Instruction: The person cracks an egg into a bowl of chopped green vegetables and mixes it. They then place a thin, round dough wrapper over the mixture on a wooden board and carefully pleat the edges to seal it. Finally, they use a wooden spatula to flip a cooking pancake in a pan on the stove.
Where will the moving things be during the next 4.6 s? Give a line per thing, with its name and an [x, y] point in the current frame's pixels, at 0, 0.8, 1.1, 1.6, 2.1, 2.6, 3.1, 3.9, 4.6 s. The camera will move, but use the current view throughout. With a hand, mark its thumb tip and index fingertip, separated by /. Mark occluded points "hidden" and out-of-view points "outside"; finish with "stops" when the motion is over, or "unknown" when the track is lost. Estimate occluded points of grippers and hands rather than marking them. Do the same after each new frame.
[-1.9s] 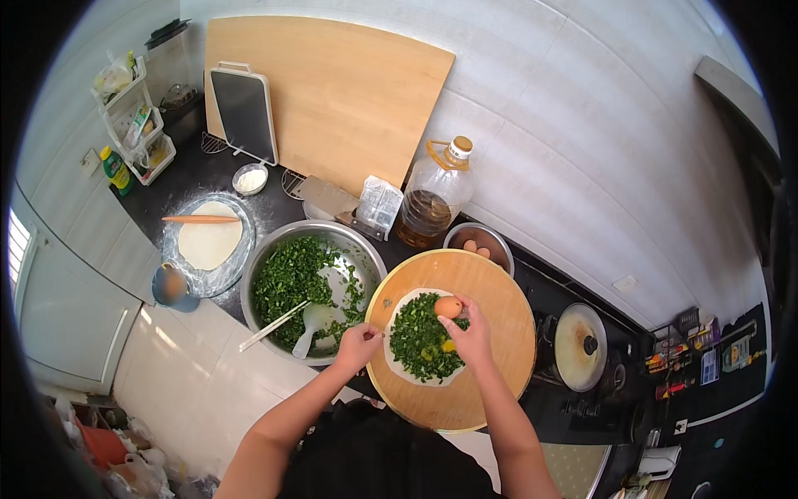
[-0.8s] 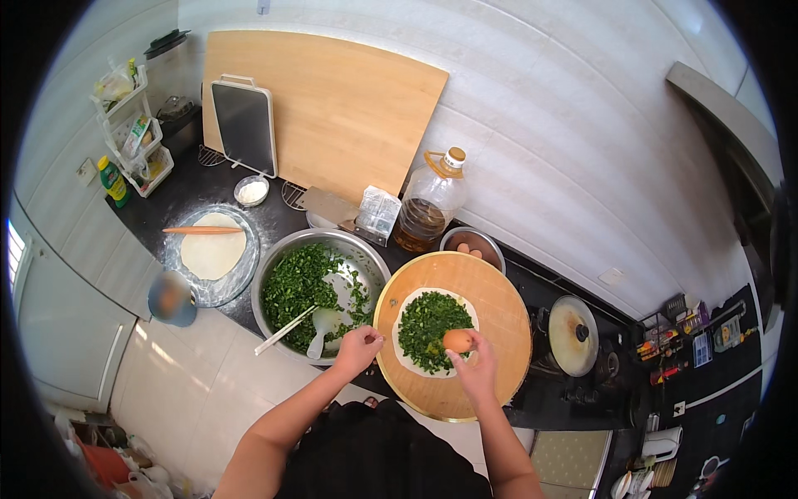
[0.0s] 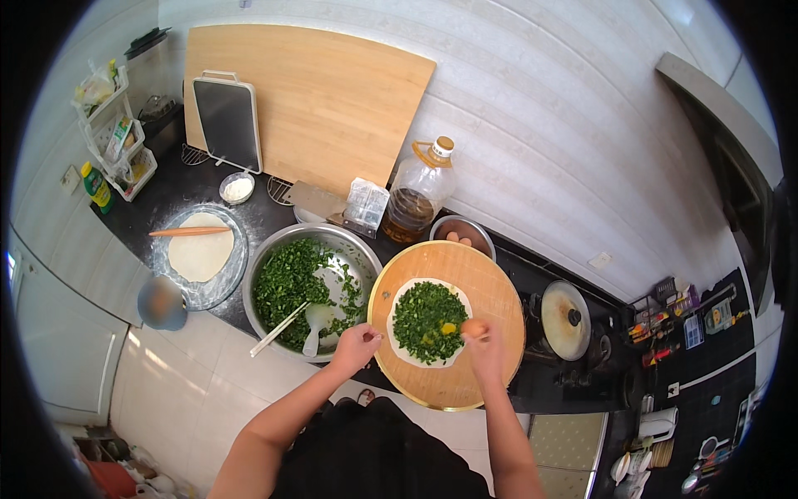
brown eggshell: [474, 328] [473, 318] [485, 315] [461, 336] [479, 329] [479, 327] [453, 341] [214, 302] [127, 300]
left hand: [379, 339]/[376, 340] [375, 341]/[371, 341] [368, 341]/[365, 342] [370, 349]/[367, 348] [359, 355]/[356, 354] [348, 363]/[344, 363] [329, 380]/[328, 381] [164, 351]/[166, 351] [96, 346]/[99, 349]
right hand: [463, 337]/[478, 323] [461, 330]/[477, 314] [472, 325]/[493, 310] [452, 346]/[466, 331] [465, 338]/[483, 325] [468, 333]/[488, 321] [451, 349]/[462, 334] [219, 302]/[216, 296] [124, 303]/[130, 297]

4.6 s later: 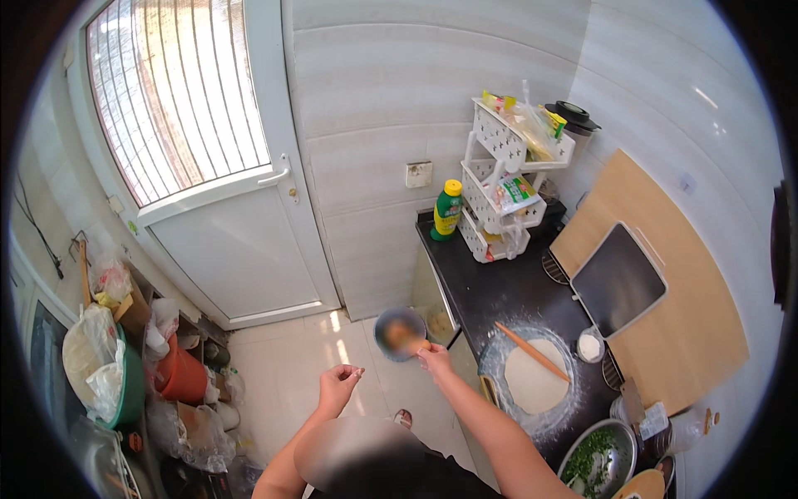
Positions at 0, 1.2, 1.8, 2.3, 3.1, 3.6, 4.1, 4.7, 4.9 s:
wooden rolling pin: [534, 352] [534, 352] [534, 352] [538, 357] [537, 400] [538, 385] [530, 396] [569, 394] [574, 405]
thin round plain dough wrapper: [536, 375] [536, 375] [536, 375] [536, 375] [536, 375] [532, 375] [556, 387] [575, 382] [579, 391]
left hand: [360, 371]/[359, 373] [405, 300]/[400, 303] [431, 307]/[434, 303] [497, 337]/[507, 330] [496, 360]/[499, 350] [498, 360]/[494, 354] [531, 390]/[535, 389] [547, 363]/[544, 367] [572, 373]/[569, 381]
right hand: [414, 348]/[420, 343] [480, 345]/[482, 340] [515, 427]/[514, 428] [514, 429]/[530, 430] [512, 417]/[515, 419] [518, 413]/[528, 410] [514, 420]/[508, 423] [537, 424]/[534, 425] [534, 441]/[538, 439]

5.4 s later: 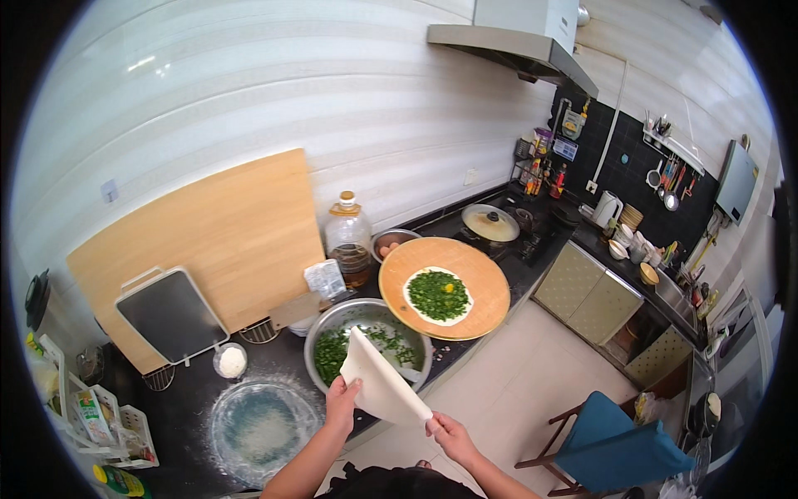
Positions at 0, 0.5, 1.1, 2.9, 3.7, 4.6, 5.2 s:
wooden rolling pin: [391, 377] [448, 339] [440, 321] [449, 290] [434, 284] [378, 326] [286, 421]
thin round plain dough wrapper: [379, 382] [442, 338] [439, 320] [432, 304] [424, 314] [437, 297] [437, 297]
left hand: [358, 380]/[359, 373] [421, 343]/[420, 343] [421, 332]/[420, 337] [412, 331]/[409, 338] [420, 346]/[410, 351] [394, 306]/[393, 310] [302, 428]/[289, 425]
right hand: [429, 423]/[422, 420] [492, 366]/[484, 362] [486, 329]/[482, 322] [477, 286]/[469, 281] [476, 284]/[469, 279] [447, 311]/[437, 300] [443, 305]/[437, 295]

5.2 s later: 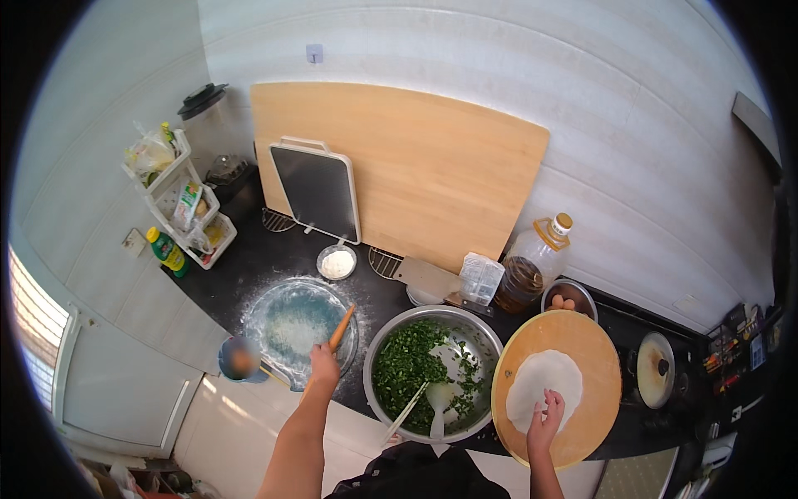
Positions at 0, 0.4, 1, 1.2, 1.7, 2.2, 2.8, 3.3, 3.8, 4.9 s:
left hand: [335, 356]/[329, 344] [341, 351]/[330, 335] [344, 337]/[327, 321] [375, 340]/[365, 323] [502, 389]/[499, 384] [508, 385]/[504, 382] [511, 381]/[508, 380] [514, 377]/[512, 375] [513, 374]/[511, 373] [512, 379]/[518, 368]
right hand: [539, 406]/[545, 392] [542, 417]/[551, 403] [553, 424]/[556, 426] [560, 414]/[562, 412] [536, 368]/[533, 362] [518, 369]/[517, 366] [519, 371]/[520, 367] [521, 369]/[520, 364] [517, 366]/[520, 359] [525, 357]/[524, 352]

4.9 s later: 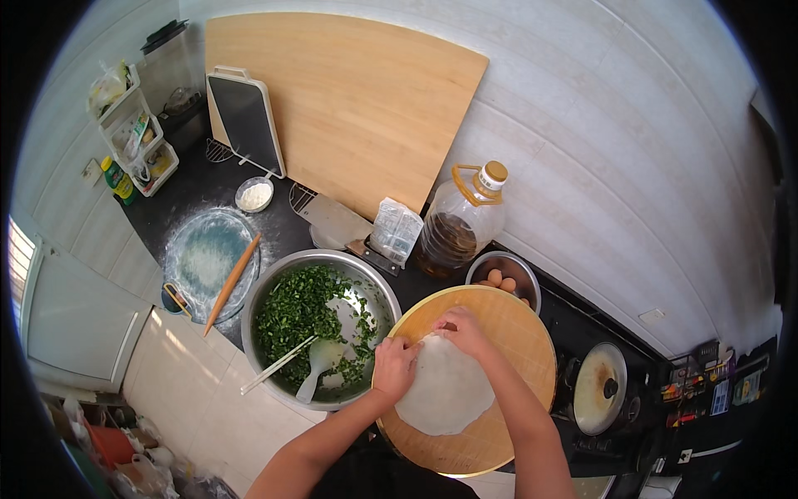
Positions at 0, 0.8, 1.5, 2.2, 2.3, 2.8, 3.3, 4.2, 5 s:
left hand: [413, 356]/[421, 345] [412, 358]/[422, 344] [435, 359]/[438, 338] [444, 362]/[447, 337] [443, 362]/[448, 338] [446, 362]/[452, 334] [459, 366]/[464, 340] [463, 364]/[470, 339] [457, 345]/[463, 339]
right hand: [437, 333]/[437, 328] [435, 331]/[438, 325] [460, 330]/[459, 324] [461, 351]/[454, 344] [463, 351]/[458, 343] [491, 374]/[491, 365] [489, 373]/[490, 365] [485, 360]/[488, 355] [474, 352]/[478, 351]

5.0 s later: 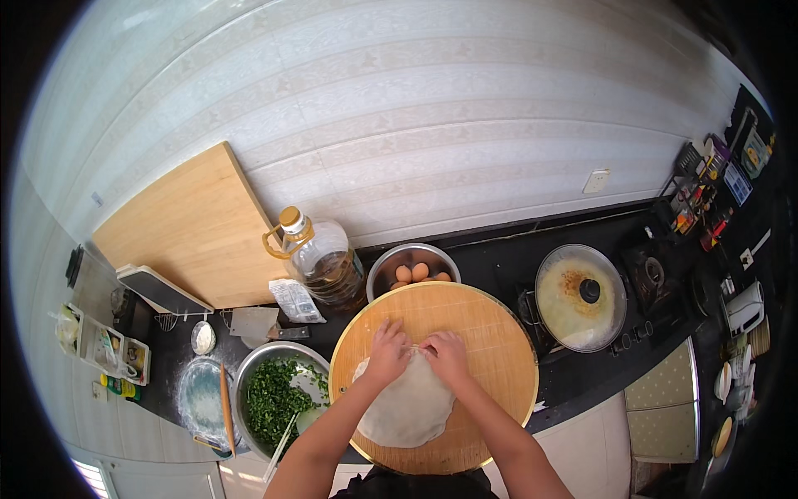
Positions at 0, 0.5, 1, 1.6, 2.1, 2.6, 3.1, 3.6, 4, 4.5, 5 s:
left hand: [407, 353]/[407, 345] [409, 343]/[405, 340] [406, 361]/[408, 348] [415, 367]/[413, 344] [426, 372]/[426, 349] [352, 389]/[336, 372] [335, 399]/[329, 388] [336, 396]/[330, 383] [335, 394]/[329, 381] unknown
right hand: [423, 351]/[425, 347] [423, 348]/[425, 345] [426, 347]/[423, 343] [441, 355]/[431, 341] [463, 360]/[465, 345] [430, 350]/[440, 328] [427, 345]/[436, 321] [443, 346]/[451, 317] [442, 349]/[457, 315] [449, 356]/[465, 317] [450, 365]/[463, 321]

